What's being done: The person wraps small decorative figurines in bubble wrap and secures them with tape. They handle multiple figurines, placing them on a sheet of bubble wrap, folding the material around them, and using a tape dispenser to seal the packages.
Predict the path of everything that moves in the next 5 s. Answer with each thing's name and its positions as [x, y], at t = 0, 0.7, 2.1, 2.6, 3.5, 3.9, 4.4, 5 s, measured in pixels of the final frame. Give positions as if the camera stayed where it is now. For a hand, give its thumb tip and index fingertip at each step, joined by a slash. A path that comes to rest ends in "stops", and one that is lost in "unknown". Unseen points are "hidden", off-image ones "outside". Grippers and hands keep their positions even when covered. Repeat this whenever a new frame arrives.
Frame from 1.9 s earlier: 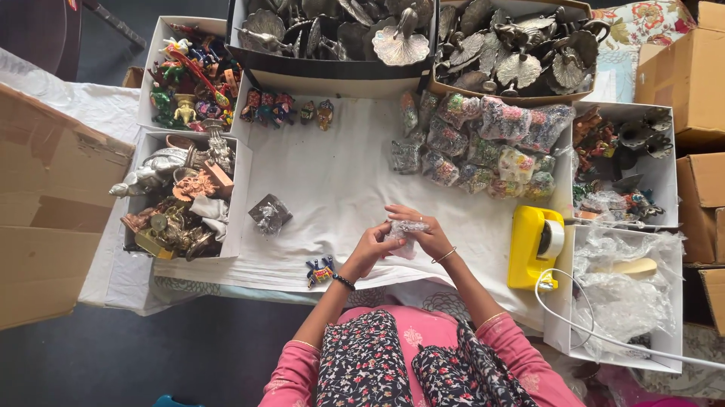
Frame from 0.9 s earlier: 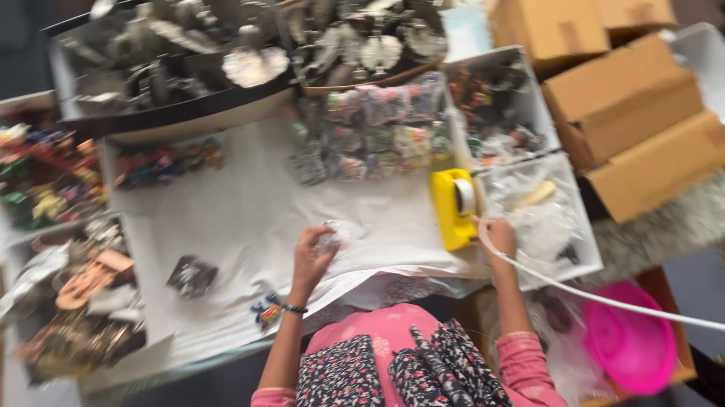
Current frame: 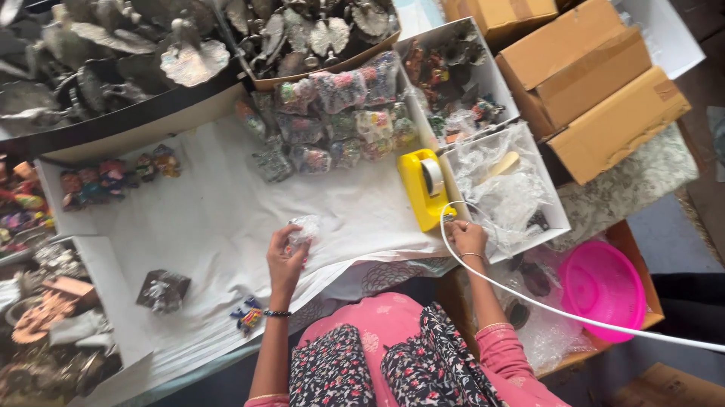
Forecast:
small bubble-wrapped figurine: [302, 232] [275, 246] [243, 245] [259, 242] [264, 246] [273, 244] [281, 245] [271, 246]
left hand: [309, 241]/[301, 229] [282, 256]/[278, 248] [230, 248]/[232, 235] [257, 240]/[255, 235] [263, 243]/[258, 238] [270, 241]/[266, 236] [283, 245]/[279, 238] [275, 257]/[270, 253]
right hand: [446, 224]/[446, 228] [293, 236]/[294, 242] [275, 253]/[288, 257] [378, 189]/[387, 174] [453, 218]/[462, 206] [445, 218]/[450, 215] [452, 219]/[461, 211] [289, 240]/[297, 229]

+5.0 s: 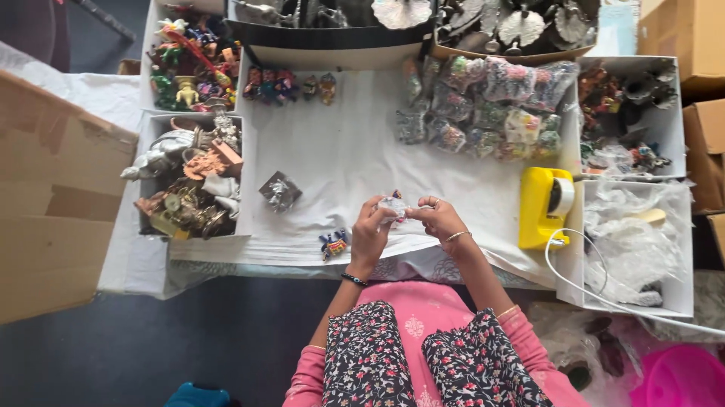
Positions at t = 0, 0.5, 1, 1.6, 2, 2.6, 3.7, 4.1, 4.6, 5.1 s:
small bubble-wrapped figurine: [393, 208] [392, 209] [383, 194] [364, 182] [363, 149] [365, 95] [448, 155] [468, 112] [468, 105] [468, 105]
yellow painted elephant figurine: [327, 88] [327, 88] [327, 88] [327, 88] [327, 88] [327, 88] [327, 88] [327, 88] [330, 83] [331, 74]
left hand: [394, 219]/[392, 213] [392, 218]/[382, 204] [393, 208]/[372, 191] [338, 173]/[367, 170] [355, 153]/[363, 157] [342, 125]/[351, 126] [332, 122]/[327, 107] [345, 103]/[342, 86] [340, 100]/[340, 85] [341, 91]/[340, 80]
right hand: [410, 210]/[420, 204] [396, 211]/[406, 208] [390, 198]/[402, 192] [397, 185]/[379, 183] [408, 177]/[402, 177] [365, 104]/[371, 103] [443, 170]/[457, 165] [473, 125]/[478, 112] [465, 146]/[479, 119] [551, 206]/[561, 196]

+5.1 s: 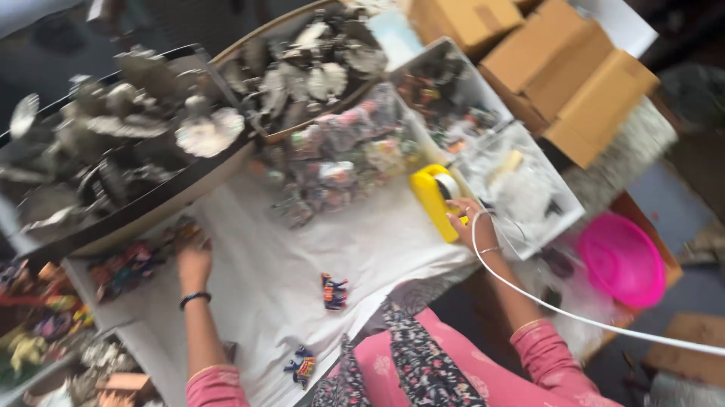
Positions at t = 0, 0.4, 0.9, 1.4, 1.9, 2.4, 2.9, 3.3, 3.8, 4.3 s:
yellow painted elephant figurine: [189, 232] [238, 237] [360, 276] [351, 285] stops
clear bubble wrap sheet: hidden hidden [497, 186] [505, 177] [429, 182] [394, 219] [339, 259] [305, 277] [285, 282] [283, 297]
wooden-handled tool: [511, 165] [511, 165] [511, 165] [511, 165] [497, 169] [488, 174] stops
left hand: [211, 239]/[203, 231] [241, 244]/[244, 245] [369, 254]/[349, 263] [493, 187]/[492, 178] [413, 162]/[424, 153] [361, 208]/[382, 193] [289, 290]/[296, 265] [271, 329]/[241, 322] [266, 308]/[271, 301] [223, 337]/[224, 324]
right hand: [449, 217]/[449, 203] [528, 250]/[521, 245] [509, 188]/[505, 179] [506, 204]/[509, 166] [502, 198]/[498, 173] [525, 284]/[530, 279] [379, 233]/[367, 230] [336, 239]/[332, 238] [310, 258]/[306, 254] [327, 257]/[319, 253]

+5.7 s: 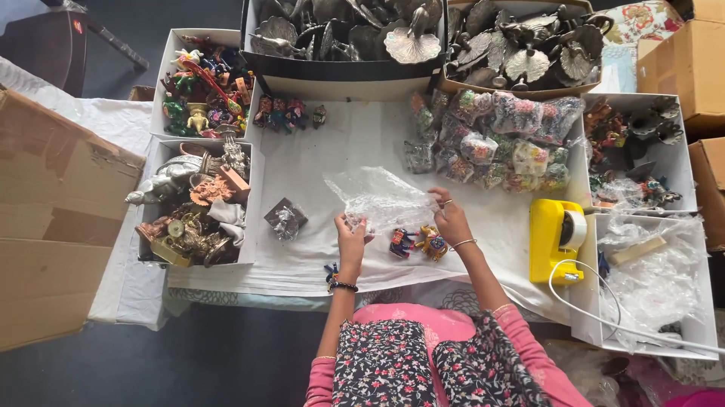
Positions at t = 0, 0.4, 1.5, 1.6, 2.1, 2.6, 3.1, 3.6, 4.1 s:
yellow painted elephant figurine: [432, 242] [432, 242] [432, 242] [432, 242] [432, 242] [432, 242] [428, 242] [425, 243] [393, 189]
clear bubble wrap sheet: [382, 197] [364, 200] [345, 207] [346, 207] [360, 218] [360, 206] [359, 199] [365, 206] [370, 207]
left hand: [363, 222]/[352, 214] [355, 216]/[328, 220] [374, 212]/[364, 196] [376, 212]/[365, 197] [383, 213]/[364, 198] [359, 177]/[361, 178] [380, 196]/[378, 187] [401, 204]/[378, 181] [404, 218]/[383, 180]
right hand: [434, 210]/[432, 193] [418, 214]/[417, 209] [403, 214]/[390, 199] [396, 210]/[386, 199] [385, 192]/[385, 185] [381, 185]/[389, 183] [401, 175]/[409, 172] [422, 267]/[424, 235] [393, 201]/[396, 183]

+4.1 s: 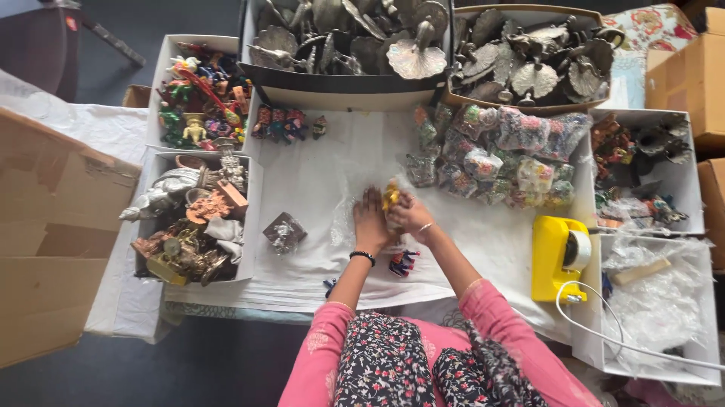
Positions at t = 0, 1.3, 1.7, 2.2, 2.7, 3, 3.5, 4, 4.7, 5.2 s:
yellow painted elephant figurine: [392, 198] [378, 212] [378, 212] [378, 212] [378, 212] [385, 219] [379, 211] stops
navy and red elephant figurine: [402, 262] [402, 262] [402, 262] [418, 264] [445, 319] [448, 303] stops
clear bubble wrap sheet: [368, 215] [373, 199] [377, 202] [375, 209] [375, 209] [380, 209] [380, 204] [374, 203] [371, 200] [375, 208]
left hand: [403, 226]/[382, 188] [359, 233]/[360, 227] [362, 203]/[363, 201] [414, 318]/[415, 313] [407, 303]/[411, 293] [378, 238]/[373, 206] [371, 201]/[370, 200] [370, 196]/[373, 197] [361, 198]/[365, 189] [363, 209]/[368, 202]
right hand: [392, 210]/[395, 191] [400, 223]/[405, 216] [402, 212]/[408, 206] [428, 271]/[418, 255] [447, 314]/[445, 293] [405, 236]/[402, 222] [397, 198]/[399, 187] [381, 189]/[378, 170] [373, 207]/[372, 189] [382, 208]/[377, 200]

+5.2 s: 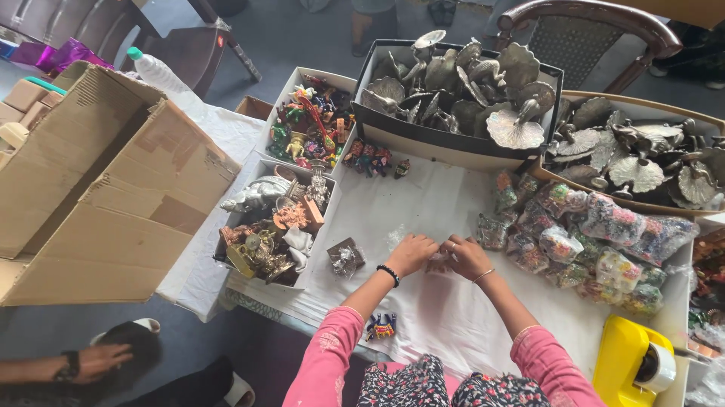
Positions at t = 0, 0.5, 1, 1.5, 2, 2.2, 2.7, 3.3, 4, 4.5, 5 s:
yellow painted elephant figurine: [438, 261] [443, 259] [459, 257] [468, 258] [472, 260] [471, 261] [468, 259] [466, 254] [465, 249] [462, 248] [451, 249]
clear bubble wrap sheet: [436, 257] [441, 258] [457, 256] [466, 258] [468, 259] [467, 260] [465, 258] [465, 254] [467, 246] [464, 245] [454, 245]
left hand: [424, 254]/[431, 249] [422, 267]/[431, 263] [439, 260]/[451, 259] [453, 263]/[467, 261] [453, 263]/[466, 259] [450, 265]/[464, 261] [450, 264]/[463, 259] [450, 266]/[461, 256] [448, 263]/[457, 251] [457, 259]/[458, 254] [453, 256]/[453, 251]
right hand: [445, 259]/[443, 250] [452, 278]/[444, 264] [461, 284]/[458, 266] outside [636, 399]/[644, 402] outside/[640, 406] outside outside [489, 260]/[479, 260] [485, 248]/[480, 253] [491, 250]/[498, 247]

